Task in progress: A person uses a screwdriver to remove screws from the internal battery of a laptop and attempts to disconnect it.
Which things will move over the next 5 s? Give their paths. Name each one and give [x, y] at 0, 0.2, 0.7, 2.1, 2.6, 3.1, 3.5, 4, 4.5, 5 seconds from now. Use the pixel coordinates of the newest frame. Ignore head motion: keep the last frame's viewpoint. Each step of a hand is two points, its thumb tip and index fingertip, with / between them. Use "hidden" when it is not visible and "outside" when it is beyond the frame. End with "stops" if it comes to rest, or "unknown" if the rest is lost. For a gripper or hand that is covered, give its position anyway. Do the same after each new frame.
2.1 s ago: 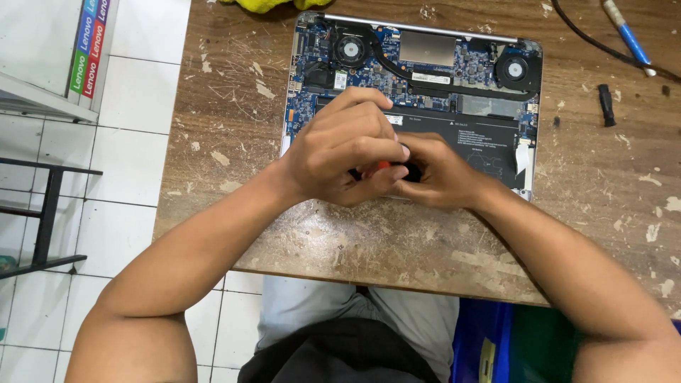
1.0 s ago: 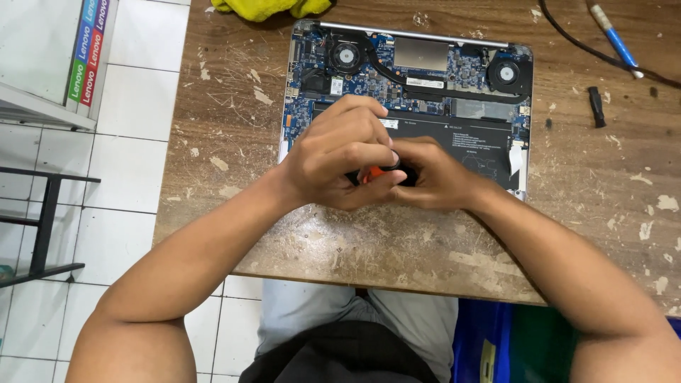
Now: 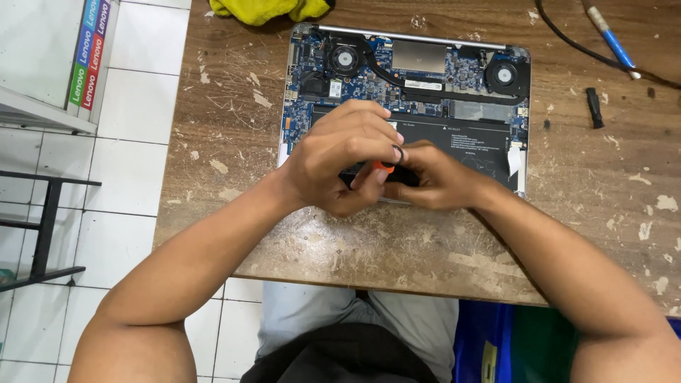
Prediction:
left hand: [384, 165]/[393, 158] [402, 175]/[393, 158] [394, 169]/[392, 160] [405, 181]/[402, 157] [389, 186]/[398, 158] [382, 169]/[403, 159] [395, 180]/[397, 160] [390, 172]/[396, 161] [390, 176]/[392, 162] [391, 170]/[401, 157]

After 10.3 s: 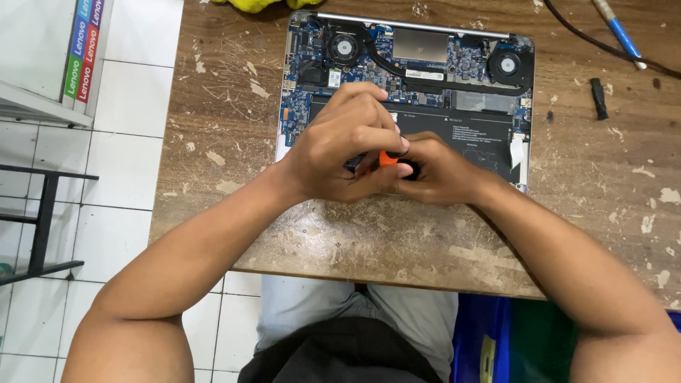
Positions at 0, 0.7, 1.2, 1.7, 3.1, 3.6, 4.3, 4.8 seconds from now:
left hand: [409, 169]/[401, 148] [393, 162]/[403, 146] [395, 169]/[399, 147] [399, 169]/[398, 150] [398, 159]/[397, 146] [402, 159]/[401, 145] [397, 175]/[395, 144] [389, 166]/[393, 150]

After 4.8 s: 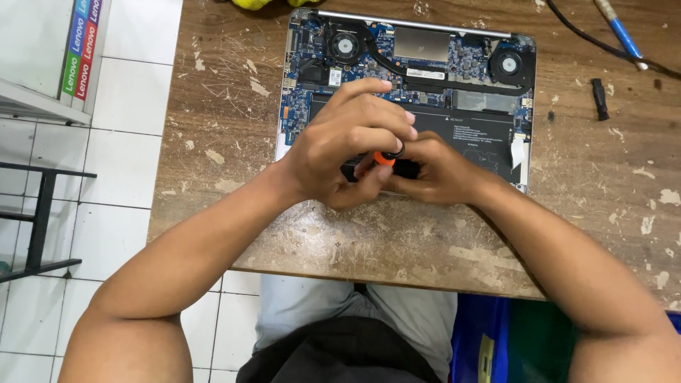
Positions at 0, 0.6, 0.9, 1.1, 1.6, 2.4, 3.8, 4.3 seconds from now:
left hand: [391, 165]/[395, 150] [389, 163]/[400, 146] [409, 165]/[403, 150] [413, 184]/[401, 147] [413, 185]/[401, 145] [390, 162]/[402, 147] [384, 166]/[401, 146] [405, 161]/[399, 146]

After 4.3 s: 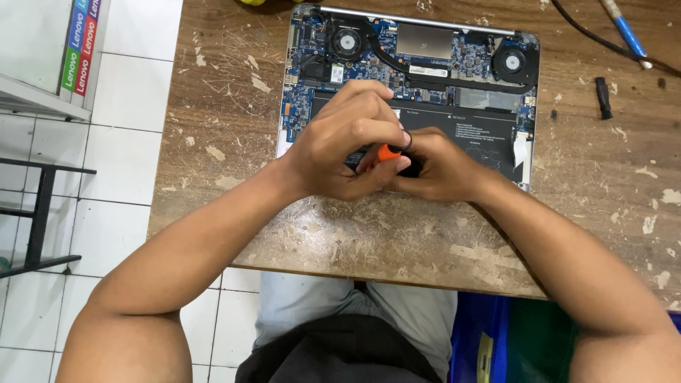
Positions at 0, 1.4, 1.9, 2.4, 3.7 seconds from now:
orange and black screwdriver: [387, 153] [376, 96] [382, 120] [379, 123] [385, 146]
opened silver laptop: [410, 101] [410, 101] [410, 101] [410, 101] [401, 146]
left hand: [408, 157]/[402, 142] [377, 106]/[379, 65] [376, 127]/[395, 106] [377, 133]/[390, 111] [400, 158]/[379, 142]
right hand: [376, 177]/[366, 161] [429, 146]/[423, 135] [476, 121]/[488, 118] [471, 122]/[481, 121] [461, 33]/[466, 18]

